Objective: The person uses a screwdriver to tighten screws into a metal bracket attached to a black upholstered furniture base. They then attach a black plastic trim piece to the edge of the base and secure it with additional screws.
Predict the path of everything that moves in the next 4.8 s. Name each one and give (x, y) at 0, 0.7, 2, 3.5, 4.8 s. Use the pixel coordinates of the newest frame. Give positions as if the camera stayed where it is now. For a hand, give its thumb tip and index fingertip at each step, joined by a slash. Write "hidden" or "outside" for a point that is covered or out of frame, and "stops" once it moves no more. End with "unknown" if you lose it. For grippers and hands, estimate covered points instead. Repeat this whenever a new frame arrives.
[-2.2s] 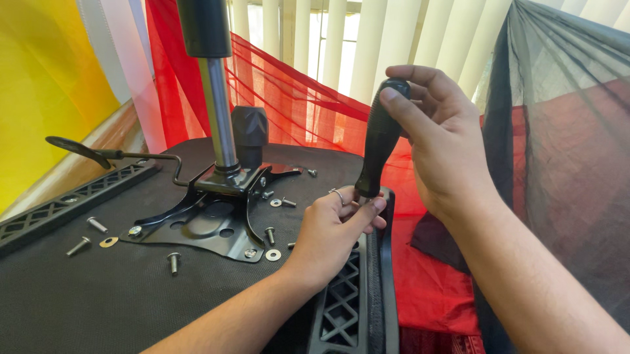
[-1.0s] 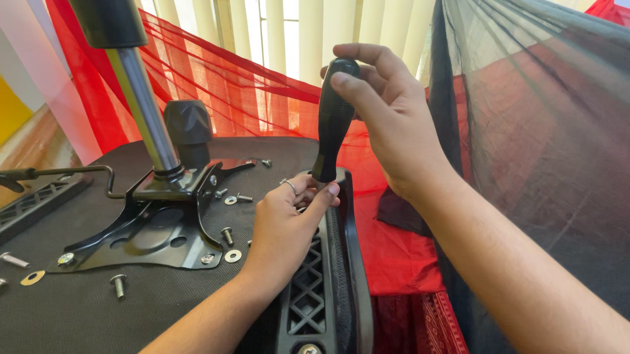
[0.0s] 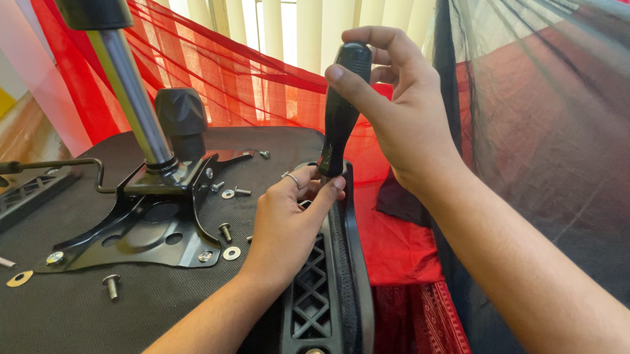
black-handled screwdriver: (341, 116) (344, 115) (335, 114) (319, 115) (321, 114)
left hand: (342, 181)/(343, 173) (330, 181)/(337, 166) (326, 185)/(338, 172) (323, 179)/(331, 180) (325, 175)/(332, 177)
right hand: (339, 78)/(348, 39) (367, 68)/(360, 33) (353, 68)/(352, 31) (328, 73)/(326, 27) (330, 79)/(328, 33)

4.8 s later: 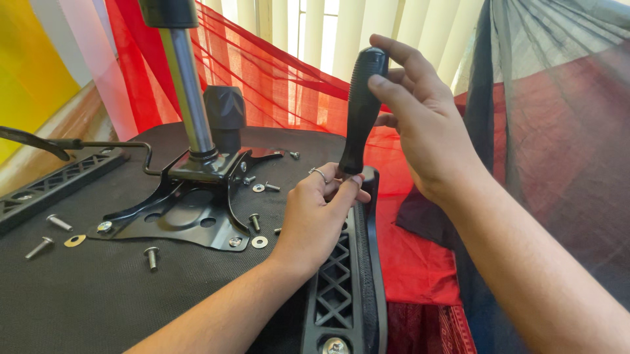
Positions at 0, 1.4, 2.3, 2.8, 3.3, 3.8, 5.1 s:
black-handled screwdriver: (361, 117) (355, 119) (348, 115) (351, 116) (376, 120) (371, 119) (366, 119)
left hand: (358, 175)/(364, 179) (354, 178)/(364, 177) (363, 173)/(363, 171) (366, 172)/(366, 173) (372, 183)/(365, 187) (367, 185)/(345, 193) (360, 184)/(357, 181)
right hand: (375, 84)/(376, 42) (362, 98)/(370, 39) (340, 125)/(364, 59) (335, 130)/(364, 68) (346, 116)/(390, 41) (342, 113)/(377, 35) (346, 92)/(366, 33)

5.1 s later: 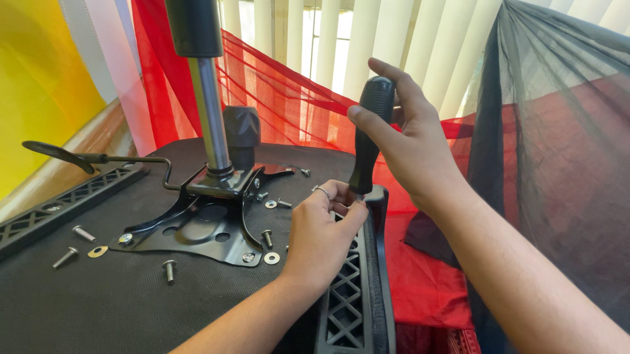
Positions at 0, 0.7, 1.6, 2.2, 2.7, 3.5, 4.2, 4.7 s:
black-handled screwdriver: (369, 140) (354, 133) (350, 137) (362, 134) (362, 136) stops
right hand: (351, 115)/(370, 61) (357, 107)/(361, 58) (352, 114)/(356, 66) (369, 103)/(370, 71) (366, 105)/(370, 71) (370, 99)/(367, 69) (351, 110)/(364, 74) (348, 109)/(359, 74)

